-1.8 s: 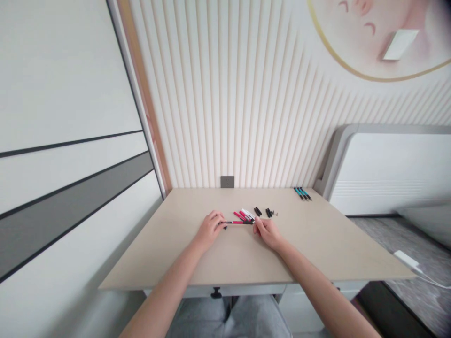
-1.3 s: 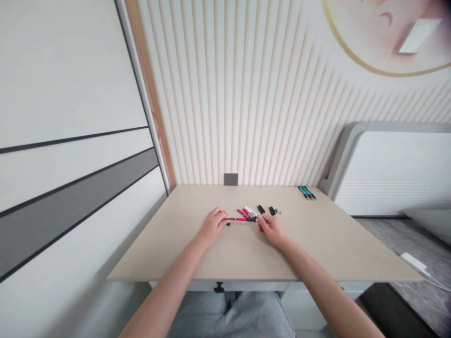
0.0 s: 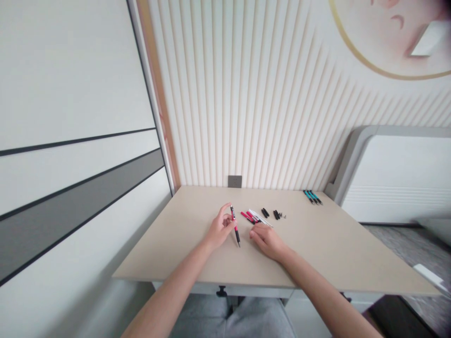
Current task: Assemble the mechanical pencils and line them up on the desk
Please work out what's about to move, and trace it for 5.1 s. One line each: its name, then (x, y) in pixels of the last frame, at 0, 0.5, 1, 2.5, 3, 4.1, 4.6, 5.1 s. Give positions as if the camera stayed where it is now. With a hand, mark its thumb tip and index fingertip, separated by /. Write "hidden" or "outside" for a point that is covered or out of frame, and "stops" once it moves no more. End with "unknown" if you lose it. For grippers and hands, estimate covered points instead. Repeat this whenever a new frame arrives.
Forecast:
red mechanical pencil with black grip: (235, 226) (234, 230) (234, 228) (301, 198) (297, 194) stops
turquoise pencil barrel: hidden hidden hidden hidden hidden (228, 224) (232, 223) (243, 221)
left hand: (237, 222)/(232, 205) (238, 223)/(237, 209) (236, 221)/(234, 207) (233, 224)/(237, 225) (232, 223)/(236, 224) (224, 221)/(226, 221) (228, 222)/(230, 221) (237, 223)/(238, 223)
right hand: (252, 234)/(253, 242) (252, 233)/(255, 243) (250, 234)/(257, 244) (304, 207)/(305, 210) (300, 200)/(304, 203) (280, 210)/(276, 209) (281, 211)/(278, 211) (247, 226)/(242, 215)

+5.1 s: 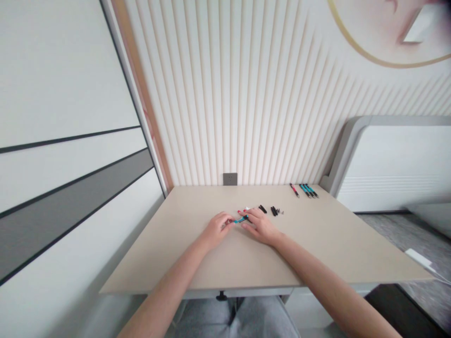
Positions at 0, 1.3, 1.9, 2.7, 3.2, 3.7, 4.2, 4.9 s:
left hand: (234, 224)/(235, 223) (218, 215)/(221, 216) (226, 217)/(228, 217) (241, 226)/(240, 228) (238, 228)/(239, 225) (230, 221)/(234, 219) unknown
right hand: (244, 226)/(239, 214) (248, 223)/(243, 220) (247, 225)/(242, 221) (243, 229)/(241, 227) (246, 225)/(244, 223) (251, 220)/(250, 220) stops

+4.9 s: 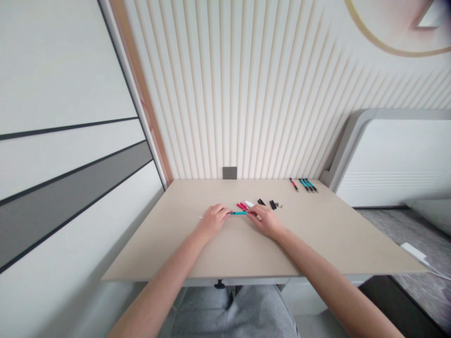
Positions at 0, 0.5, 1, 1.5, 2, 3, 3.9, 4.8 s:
turquoise pencil barrel: (238, 213) (239, 216) (226, 202) (195, 188) (237, 217) (250, 206) (252, 203) (251, 207)
left hand: (229, 216)/(233, 214) (232, 219)/(234, 216) (224, 208)/(225, 205) (201, 196)/(202, 194) (231, 221)/(232, 219) (231, 221)/(233, 218) (235, 225)/(236, 217) (235, 225)/(234, 223)
right hand: (249, 216)/(247, 216) (250, 216)/(249, 215) (250, 216)/(248, 214) (250, 216)/(248, 218) (248, 220)/(245, 212) (257, 204)/(253, 203) (256, 204)/(251, 205) (255, 205)/(253, 197)

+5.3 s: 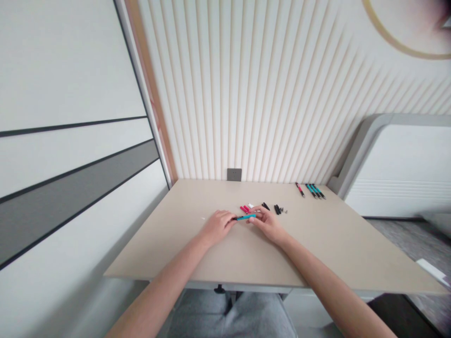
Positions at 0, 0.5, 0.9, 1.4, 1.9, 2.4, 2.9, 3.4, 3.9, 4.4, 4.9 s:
turquoise pencil barrel: (245, 217) (228, 207) (230, 209) (232, 213) (232, 213) (232, 215) (232, 214) (230, 208) (231, 212) (234, 216) (239, 219)
thin white pencil refill tube: hidden hidden (266, 217) (261, 212) (252, 215) (253, 217) (252, 218) (251, 212) (252, 217) stops
left hand: (236, 222)/(237, 222) (221, 211)/(223, 210) (222, 215)/(223, 212) (224, 215)/(226, 213) (224, 216)/(227, 214) (224, 217)/(227, 215) (224, 216)/(227, 215) (221, 212)/(224, 211) (223, 215)/(226, 213) (225, 216)/(227, 214) (230, 222)/(232, 221)
right hand: (251, 218)/(251, 213) (268, 215)/(267, 217) (271, 214)/(271, 218) (263, 214)/(259, 214) (260, 217)/(256, 218) (260, 217)/(255, 218) (259, 218)/(255, 220) (261, 216)/(255, 216) (260, 217)/(255, 218) (258, 219)/(252, 219) (256, 220)/(250, 218)

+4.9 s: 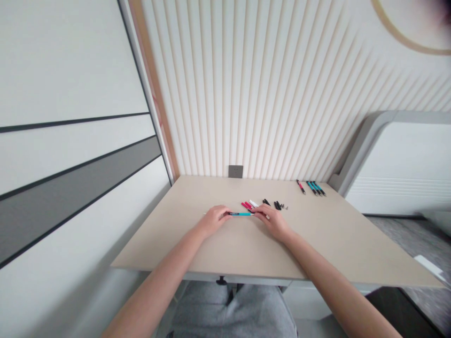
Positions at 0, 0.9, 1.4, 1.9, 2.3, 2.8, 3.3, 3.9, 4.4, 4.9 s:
turquoise pencil barrel: (240, 214) (232, 203) (236, 211) (242, 219) (241, 216) (241, 214) (241, 212) (242, 213) (241, 216) (240, 212)
thin white pencil refill tube: (253, 214) (253, 206) (249, 221) stops
left hand: (232, 217)/(233, 216) (226, 207)/(228, 205) (229, 212)/(232, 210) (239, 219)/(239, 217) (235, 216)/(236, 214) (233, 215)/(236, 214) (233, 215)/(236, 214) (233, 216)/(236, 215) (237, 217)/(237, 215) (237, 218)/(238, 215)
right hand: (257, 215)/(251, 213) (260, 209)/(255, 210) (252, 220)/(249, 213) (248, 225)/(246, 223) (251, 221)/(245, 219) (255, 215)/(249, 213) (256, 214)/(250, 209) (255, 216)/(249, 212) (253, 218)/(247, 216) (250, 212)/(247, 209)

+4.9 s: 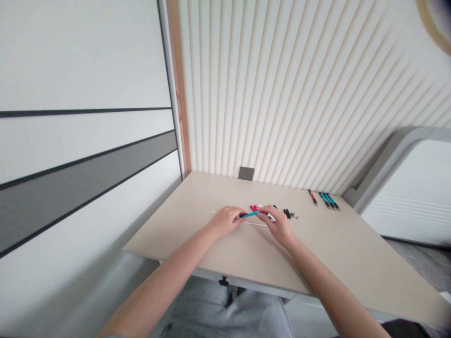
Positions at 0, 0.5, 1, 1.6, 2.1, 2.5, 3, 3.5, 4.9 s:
turquoise pencil barrel: (249, 214) (239, 203) (238, 209) (241, 213) (243, 213) (232, 200) (225, 201) (226, 203) (239, 212)
thin white pencil refill tube: (256, 223) (257, 225) (257, 218) (258, 217) (257, 217) (248, 203) (241, 202) (241, 205) (253, 214)
left hand: (245, 220)/(246, 217) (233, 207)/(235, 204) (232, 211)/(234, 209) (235, 214)/(236, 213) (237, 215)/(239, 214) (226, 202)/(228, 200) (221, 203)/(223, 202) (222, 205)/(225, 204) (233, 214)/(235, 213)
right hand: (260, 215)/(256, 212) (262, 226)/(260, 226) (264, 220)/(263, 222) (263, 218)/(261, 219) (259, 218)/(255, 212) (266, 213)/(261, 209) (225, 216)/(223, 216) (224, 217)/(225, 217) (258, 214)/(255, 209)

